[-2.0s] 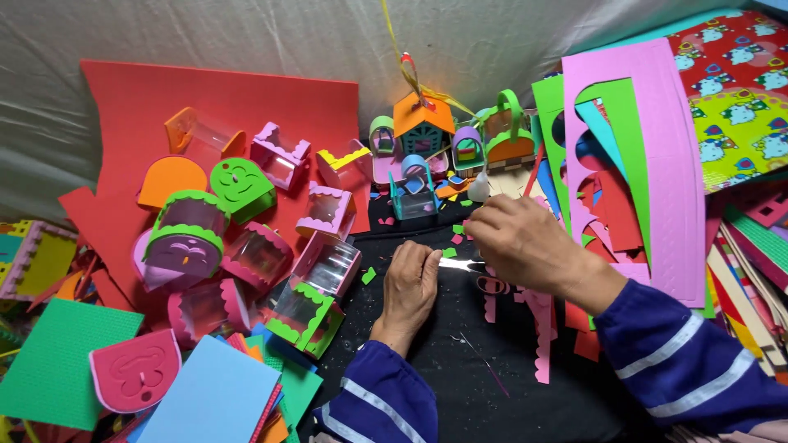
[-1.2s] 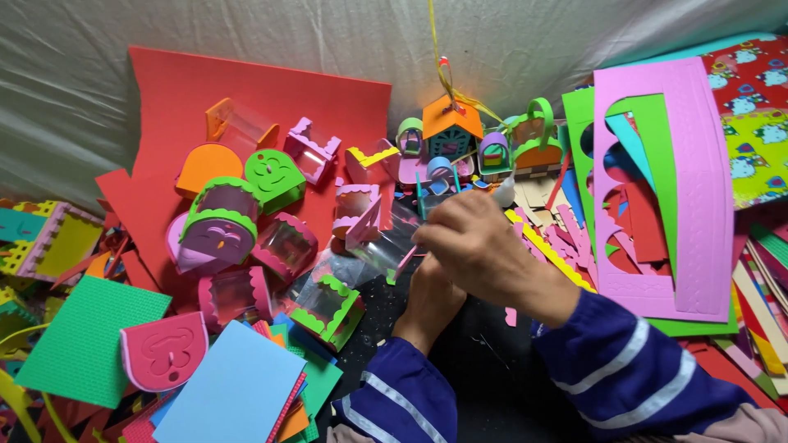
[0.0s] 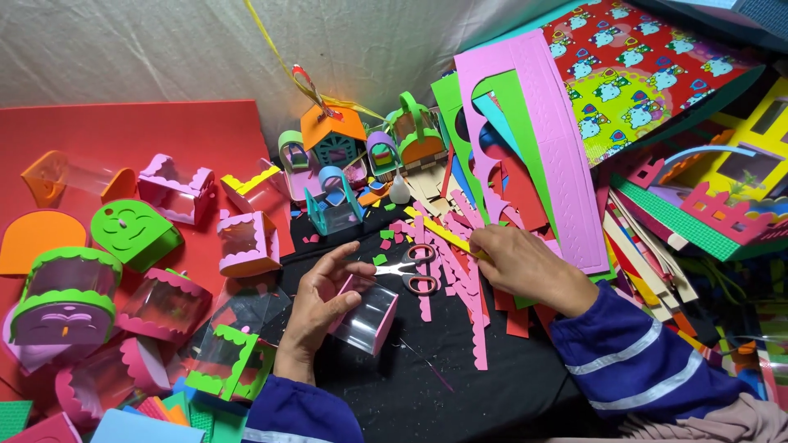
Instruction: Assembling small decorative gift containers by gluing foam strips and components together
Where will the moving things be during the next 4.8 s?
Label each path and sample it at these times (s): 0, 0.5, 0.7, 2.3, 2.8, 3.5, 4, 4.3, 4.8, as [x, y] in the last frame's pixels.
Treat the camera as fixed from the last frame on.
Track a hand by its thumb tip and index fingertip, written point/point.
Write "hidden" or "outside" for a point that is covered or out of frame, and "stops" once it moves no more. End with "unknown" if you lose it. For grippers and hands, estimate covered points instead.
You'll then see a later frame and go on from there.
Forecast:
yellow scalloped foam strip: [446, 233] [475, 213] [448, 251] [448, 251] [448, 251] [445, 250] [470, 200] [478, 208] [443, 221]
pink and green cut-out foam sheets: [527, 160] [527, 160] [527, 160] hidden [569, 71] stops
left hand: [362, 300]/[357, 244] [352, 288]/[350, 241] [355, 290]/[353, 244] [362, 286]/[358, 246] [355, 279]/[352, 243] [353, 278]/[352, 244] [352, 277]/[351, 244] [351, 277]/[350, 243] [330, 272]/[338, 241]
right hand: [483, 259]/[477, 256] [502, 228]/[495, 215] [519, 195]/[523, 180] unknown

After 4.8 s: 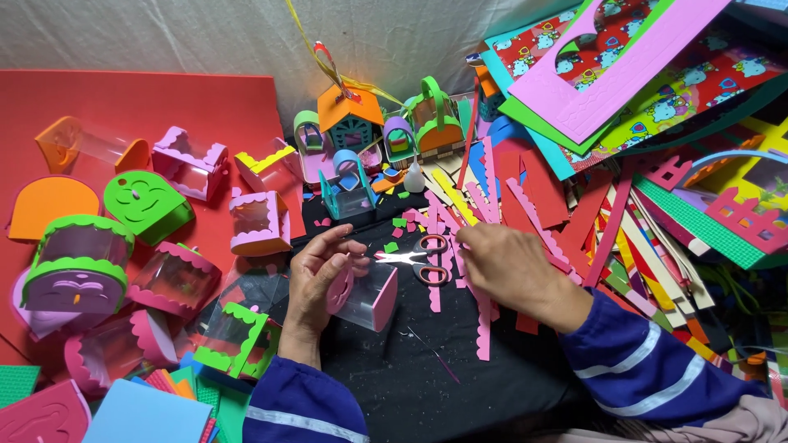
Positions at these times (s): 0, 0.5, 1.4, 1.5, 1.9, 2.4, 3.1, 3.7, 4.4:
pink foam and clear plastic container: [363, 295] [368, 303] [370, 308] [370, 308] [369, 304] [369, 304] [369, 304] [366, 292] [374, 246]
scissors with red and black handles: [419, 258] [404, 258] [479, 196] [488, 188] [507, 198] [530, 211] stops
left hand: [343, 257]/[351, 226] [348, 266]/[363, 231] [356, 272]/[369, 235] [356, 271]/[369, 235] [351, 266]/[363, 233] [349, 265]/[362, 232] [342, 258]/[362, 232] [327, 242]/[348, 224] [370, 276]/[343, 211]
right hand: [470, 252]/[465, 240] [423, 289]/[414, 247] [481, 183]/[479, 183] [493, 172]/[490, 171] [490, 186]/[486, 183] [527, 190]/[518, 169] [427, 271]/[404, 232] [390, 309]/[373, 262] [403, 265]/[401, 255]

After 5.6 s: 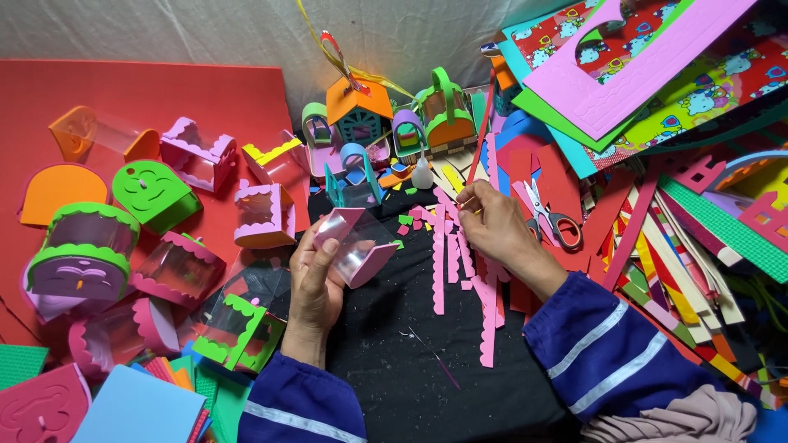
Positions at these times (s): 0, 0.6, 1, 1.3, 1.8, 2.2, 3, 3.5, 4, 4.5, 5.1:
pink foam and clear plastic container: [357, 245] [375, 254] [376, 255] [368, 250] [360, 244] [354, 248] [372, 257] [389, 264] [381, 273] [392, 317] [372, 306]
long pink scalloped foam strip: [438, 260] [440, 266] [445, 266] [445, 199] [458, 193] [430, 294] [427, 300] stops
short pink scalloped foam strip: hidden hidden hidden hidden hidden hidden [452, 249] [441, 256] [411, 236] [414, 248] [388, 253]
left hand: [331, 239]/[338, 213] [378, 272]/[361, 215] [382, 274]/[363, 215] [368, 252]/[357, 218] [357, 251]/[344, 212] [339, 245]/[335, 211] [366, 245]/[363, 220] [402, 260]/[381, 230] [394, 263]/[373, 229] [389, 310]/[416, 264] [377, 296]/[397, 261]
right hand: [464, 216]/[459, 202] [451, 217]/[444, 209] [463, 212]/[456, 207] [494, 169]/[491, 159] [510, 157]/[509, 151] [443, 230]/[433, 227] [446, 234]/[440, 225] [429, 232]/[429, 209] [410, 214]/[399, 190] [412, 228]/[401, 222] [421, 188]/[425, 166]

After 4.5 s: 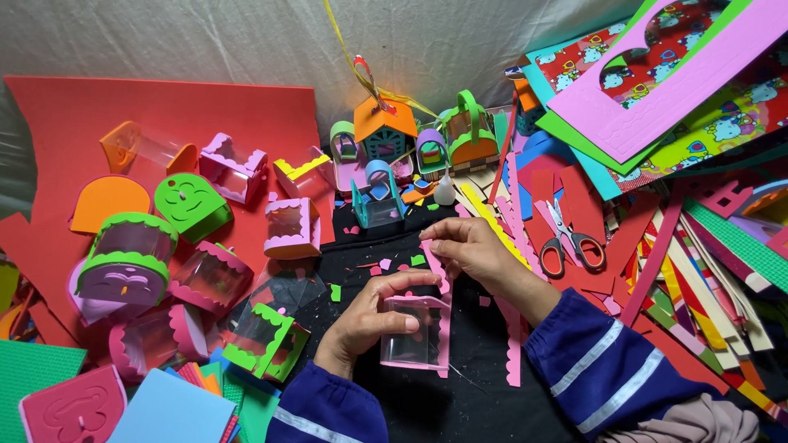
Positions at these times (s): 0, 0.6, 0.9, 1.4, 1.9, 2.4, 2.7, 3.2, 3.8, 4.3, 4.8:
pink foam and clear plastic container: [415, 332] [394, 320] [381, 307] [349, 273] stops
short pink scalloped foam strip: [436, 265] [410, 269] stops
small white glue bottle: [445, 190] [446, 191] [449, 190] [453, 244] [447, 224] stops
left hand: [414, 325]/[438, 280] [400, 311]/[419, 276] [385, 296]/[395, 261] [323, 266]/[341, 228] [324, 263]/[340, 226] [326, 263]/[343, 228] stops
right hand: [434, 244]/[423, 239] [442, 205]/[446, 184] [451, 203]/[447, 188] [468, 228]/[451, 226] [461, 209]/[448, 205] [452, 214]/[439, 208] stops

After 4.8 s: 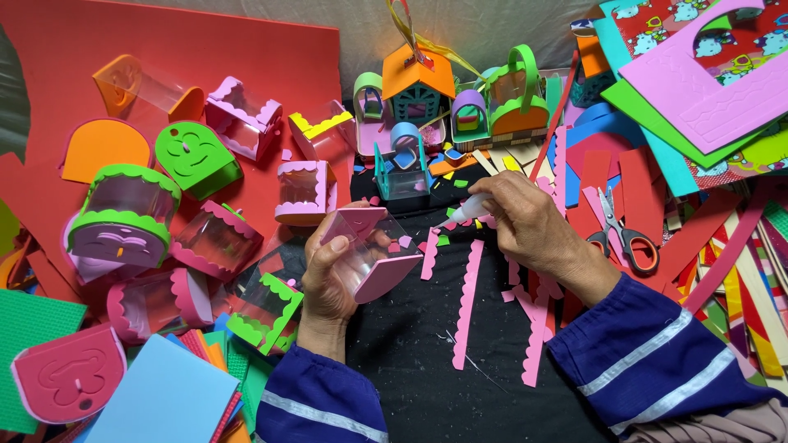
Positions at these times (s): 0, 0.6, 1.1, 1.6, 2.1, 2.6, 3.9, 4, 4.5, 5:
small white glue bottle: [473, 207] [474, 204] [473, 206] [470, 219] [467, 222] [466, 223] [460, 235] [470, 214] [525, 157] [484, 161]
right hand: [482, 197]/[468, 191] [487, 195]/[473, 189] [485, 195]/[470, 190] [479, 203]/[464, 200] [476, 209]/[461, 207] [477, 206]/[462, 205] [474, 217]/[457, 214] [490, 205]/[476, 194] [513, 170]/[515, 151] [478, 176]/[483, 155]

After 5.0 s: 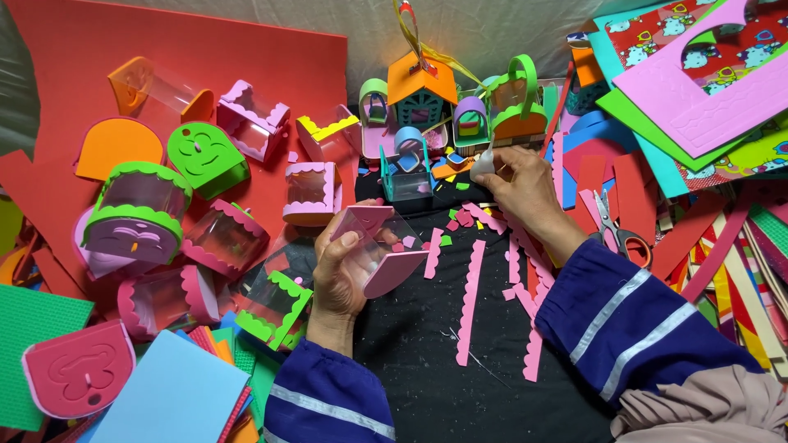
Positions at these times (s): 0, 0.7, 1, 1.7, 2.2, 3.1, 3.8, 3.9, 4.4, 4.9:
short pink scalloped foam strip: [433, 253] [433, 253] [431, 255] [431, 256] [429, 257] [429, 257] [425, 258] [424, 259] [425, 256] [461, 260]
left hand: [353, 241]/[372, 201] [358, 237]/[374, 200] [361, 239]/[375, 203] [362, 241]/[377, 203] [359, 239]/[375, 202] [360, 238]/[375, 202] [363, 240]/[376, 204] [362, 240]/[376, 204] [364, 239]/[376, 206] [396, 245]/[393, 220]
right hand: [478, 180]/[483, 160] [445, 231]/[438, 225] [443, 233]/[439, 233] [440, 236]/[442, 238] [447, 252]/[447, 240] [441, 263]/[437, 204] [444, 245]/[436, 200] [443, 244]/[435, 199] [443, 242]/[434, 200] [482, 239]/[465, 202]

